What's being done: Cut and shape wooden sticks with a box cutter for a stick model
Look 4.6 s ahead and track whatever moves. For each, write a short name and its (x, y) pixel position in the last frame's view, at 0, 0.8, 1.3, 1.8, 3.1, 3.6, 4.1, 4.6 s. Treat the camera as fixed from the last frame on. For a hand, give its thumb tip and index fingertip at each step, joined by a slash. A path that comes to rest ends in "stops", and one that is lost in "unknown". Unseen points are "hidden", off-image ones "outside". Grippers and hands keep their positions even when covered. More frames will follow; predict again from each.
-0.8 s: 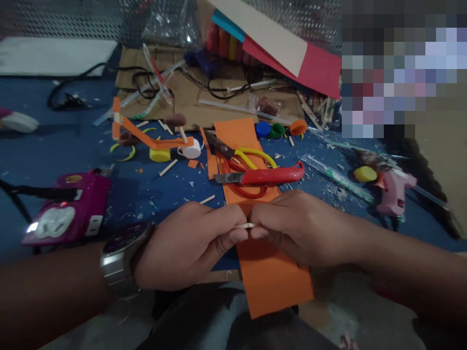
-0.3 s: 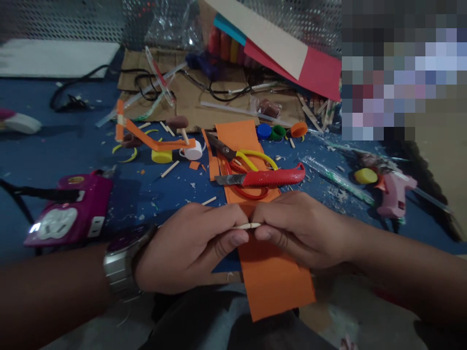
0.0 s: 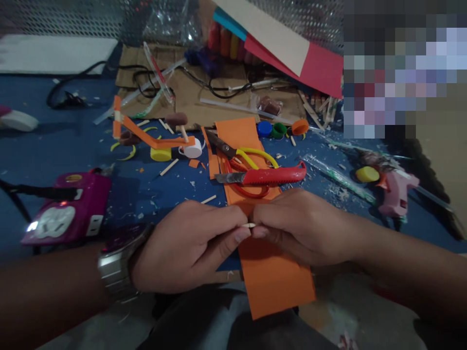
red box cutter: (263, 176) (263, 176) (263, 176) (263, 176) (263, 176) (264, 179) (255, 258) (228, 277)
short wooden stick: (247, 226) (241, 218) (237, 212) (233, 206) (215, 235) (208, 229) stops
short wooden stick piece: hidden hidden (263, 203) (264, 203) hidden hidden (317, 188) (317, 188)
left hand: (248, 231)/(235, 247) (233, 231)/(226, 247) (241, 216)/(234, 239) (235, 210)/(242, 228) (206, 241)/(214, 235) (197, 238)/(207, 231) (201, 264)/(204, 230) (215, 273)/(204, 230)
right hand: (250, 235)/(270, 242) (268, 230)/(268, 242) (259, 217)/(262, 228) (266, 212)/(253, 219) (317, 182)/(316, 179) (283, 186)/(274, 167) (279, 283)/(260, 238) (250, 318)/(234, 260)

